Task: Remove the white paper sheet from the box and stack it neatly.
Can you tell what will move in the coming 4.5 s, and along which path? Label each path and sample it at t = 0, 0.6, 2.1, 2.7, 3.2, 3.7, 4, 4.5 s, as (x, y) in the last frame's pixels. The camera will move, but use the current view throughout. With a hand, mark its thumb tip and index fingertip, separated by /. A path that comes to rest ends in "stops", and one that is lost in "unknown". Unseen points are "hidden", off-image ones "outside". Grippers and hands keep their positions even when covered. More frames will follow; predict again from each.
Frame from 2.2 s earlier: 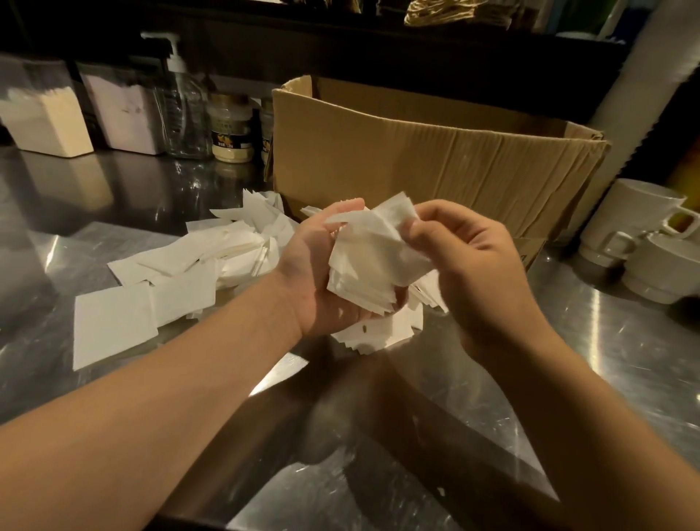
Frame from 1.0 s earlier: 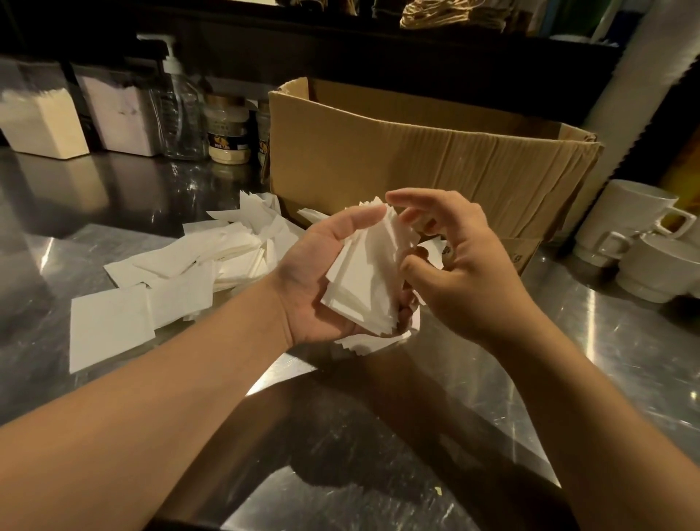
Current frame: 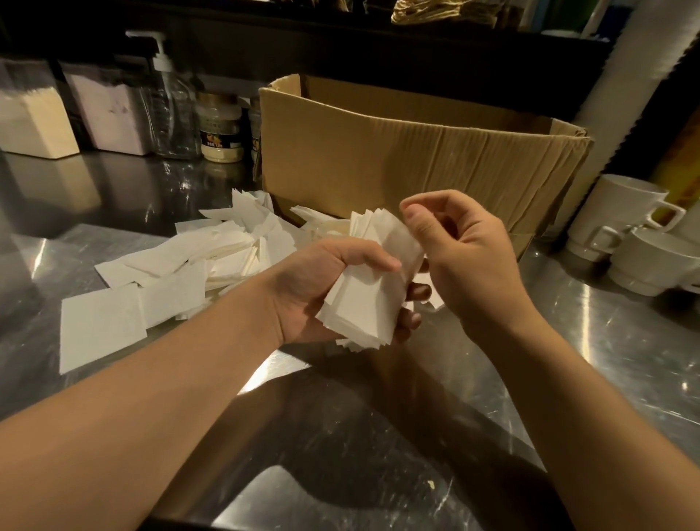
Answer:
stack of white paper sheets: (367, 281) (334, 240) (329, 237) (329, 237) (331, 239) (332, 239) (333, 240) (340, 272)
white paper sheet: hidden hidden hidden (398, 265) (399, 268) (412, 262) (417, 272) (377, 275)
left hand: (396, 277)/(413, 260) (349, 200)/(384, 217) (338, 193)/(377, 210) (339, 196)/(376, 213) (340, 197)/(378, 215) (345, 199)/(378, 217) (348, 199)/(373, 214) (375, 221)/(404, 237)
right hand: (413, 207)/(406, 207) (403, 250)/(417, 239) (396, 257)/(409, 251) (396, 274)/(398, 270) (404, 270)/(401, 267) (420, 241)/(414, 244) (448, 239)/(441, 244) (390, 239)/(390, 223)

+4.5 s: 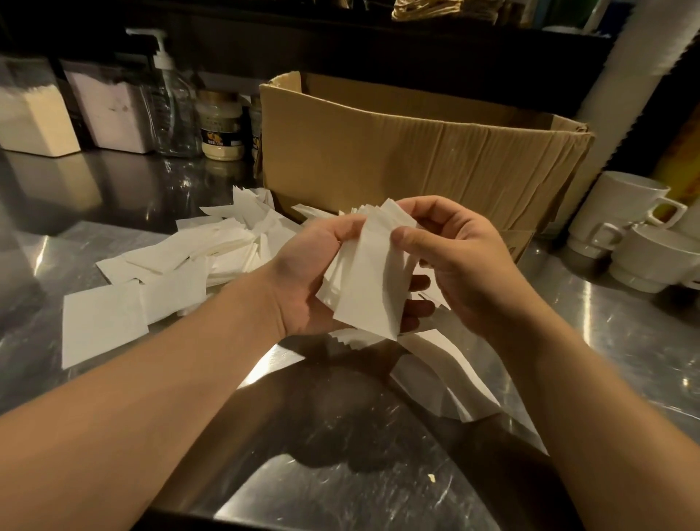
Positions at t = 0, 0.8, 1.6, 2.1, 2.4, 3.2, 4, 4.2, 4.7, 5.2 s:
stack of white paper sheets: (341, 268) (369, 277) (349, 253) (351, 248) (339, 253) (334, 235) stops
curved white paper sheet: (454, 371) (454, 371) (471, 377) (415, 315) (369, 255) hidden hidden hidden hidden hidden
white paper sheet: hidden hidden hidden hidden hidden hidden hidden hidden (397, 273) (416, 243)
left hand: (375, 217)/(404, 233) (392, 206)/(414, 235) (365, 210)/(393, 233) (369, 212)/(387, 227) (367, 217)/(400, 230) (346, 193)/(378, 210) stops
right hand: (391, 234)/(391, 219) (396, 229)/(395, 230) (408, 336)/(400, 316) (410, 281)/(397, 280) (399, 224)/(390, 223) (391, 269)/(407, 254) (396, 273)/(395, 267) (396, 268)/(395, 266) (397, 268)/(394, 258) (443, 216)/(428, 220)

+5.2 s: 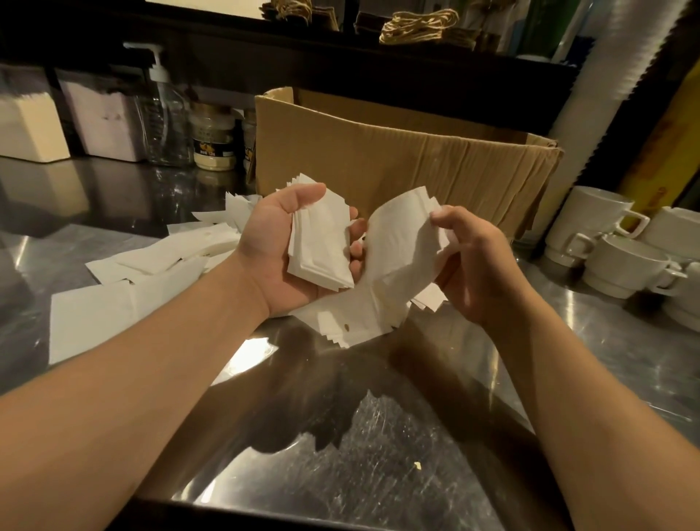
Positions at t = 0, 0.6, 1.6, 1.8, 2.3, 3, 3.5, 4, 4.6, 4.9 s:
stack of white paper sheets: (320, 238) (325, 240) (323, 241) (322, 240) (342, 262) (341, 256) (327, 242) stops
white paper sheet: (402, 245) (403, 299) (400, 303) (407, 298) (387, 264) (347, 248) hidden hidden hidden hidden
creased white paper sheet: hidden hidden hidden hidden hidden hidden (388, 289) (427, 299) (426, 288) (435, 271)
left hand: (332, 195)/(362, 213) (337, 198)/(367, 217) (334, 201)/(364, 218) (336, 200)/(363, 219) (365, 222)/(390, 241) (366, 225)/(387, 236) (338, 204)/(365, 221) stops
right hand: (427, 219)/(413, 224) (395, 273)/(400, 271) (404, 286)/(408, 280) (414, 275)/(412, 272) (396, 226)/(390, 232) (413, 232)/(409, 228) (387, 298)/(383, 277) (424, 272)/(427, 280) (427, 259)/(424, 255) (432, 240)/(431, 240)

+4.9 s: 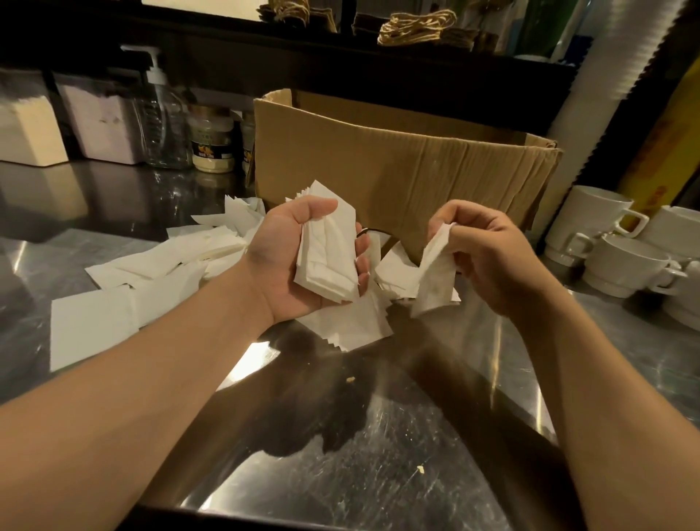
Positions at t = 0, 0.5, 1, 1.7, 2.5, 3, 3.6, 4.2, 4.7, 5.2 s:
stack of white paper sheets: (327, 245) (343, 284) (339, 268) (339, 253) (345, 262) (336, 251) (344, 269) (347, 277) (354, 267) (332, 243)
creased white paper sheet: (435, 274) (397, 278) (396, 271) (408, 222) (357, 243) (345, 254) (374, 244) (371, 284) (360, 286) (342, 251)
left hand: (339, 211)/(364, 226) (365, 212)/(389, 248) (357, 238)/(378, 237) (355, 224)/(373, 228) (348, 203)/(379, 228) (354, 214)/(387, 238) (353, 216)/(378, 235) (367, 225)/(394, 241) (373, 238)/(387, 244) (337, 205)/(359, 214)
right hand: (433, 242)/(432, 243) (378, 251)/(378, 217) (380, 246)/(394, 227) (418, 210)/(405, 221) (378, 245)/(380, 257) (314, 269)/(339, 238) (382, 219)/(370, 232) (391, 215)/(382, 218) (395, 225)/(393, 199) (352, 268)/(339, 224)

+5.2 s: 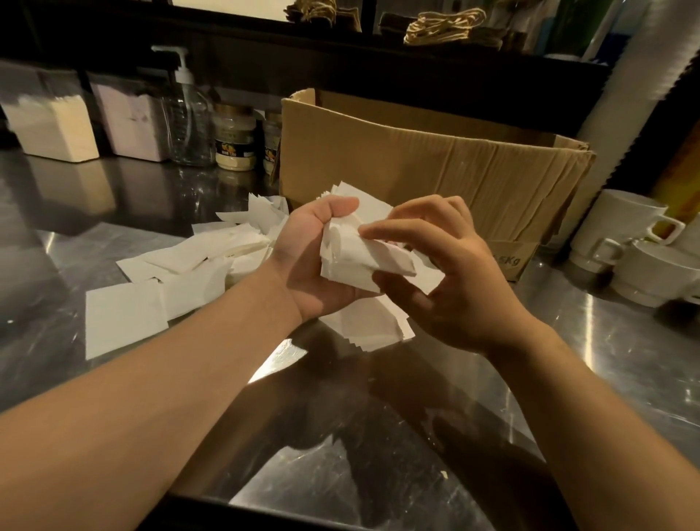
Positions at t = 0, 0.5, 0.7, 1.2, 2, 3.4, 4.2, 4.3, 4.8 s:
stack of white paper sheets: (357, 243) (363, 241) (359, 249) (359, 240) (377, 260) (361, 254) (361, 255) (361, 255) (380, 304)
creased white paper sheet: (366, 252) (376, 289) (347, 282) (363, 281) (383, 264) hidden hidden hidden hidden
left hand: (364, 206)/(383, 215) (379, 224)/(392, 232) (366, 215)/(390, 229) (370, 212)/(391, 228) (394, 218)/(414, 242) (376, 213)/(393, 234) (375, 210)/(398, 232) (377, 212)/(400, 233) (408, 287)/(435, 289)
right hand: (377, 269)/(365, 225) (418, 218)/(398, 217) (404, 256)/(384, 220) (362, 279)/(367, 237) (398, 222)/(424, 205) (374, 277)/(369, 252) (364, 290)/(366, 253) (359, 290)/(364, 256) (405, 293)/(389, 264)

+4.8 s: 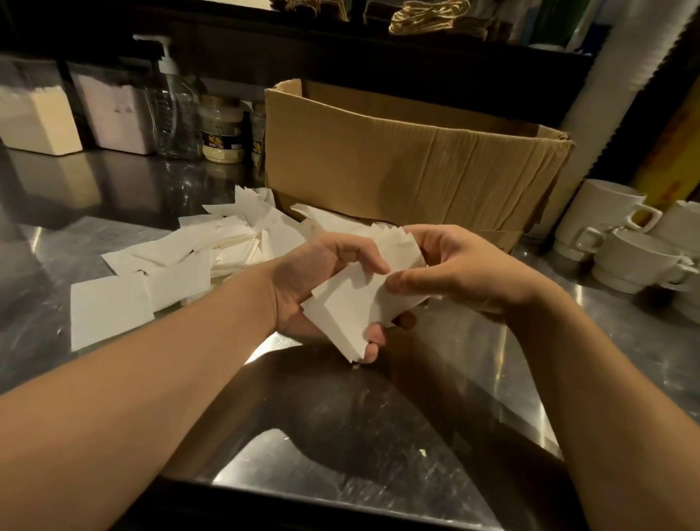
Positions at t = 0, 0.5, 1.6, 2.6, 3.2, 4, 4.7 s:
stack of white paper sheets: (363, 292) (469, 282) (484, 316) (475, 315) stops
left hand: (387, 274)/(417, 277) (448, 304)/(441, 271) (468, 340)/(468, 296) (469, 342)/(462, 279) (481, 341)/(460, 287) (472, 332)/(456, 292) (479, 349)/(471, 311)
right hand: (387, 282)/(372, 253) (488, 305)/(492, 268) (488, 335)/(489, 268) (500, 341)/(499, 292) (487, 340)/(492, 268) (493, 328)/(491, 287) (479, 347)/(491, 268)

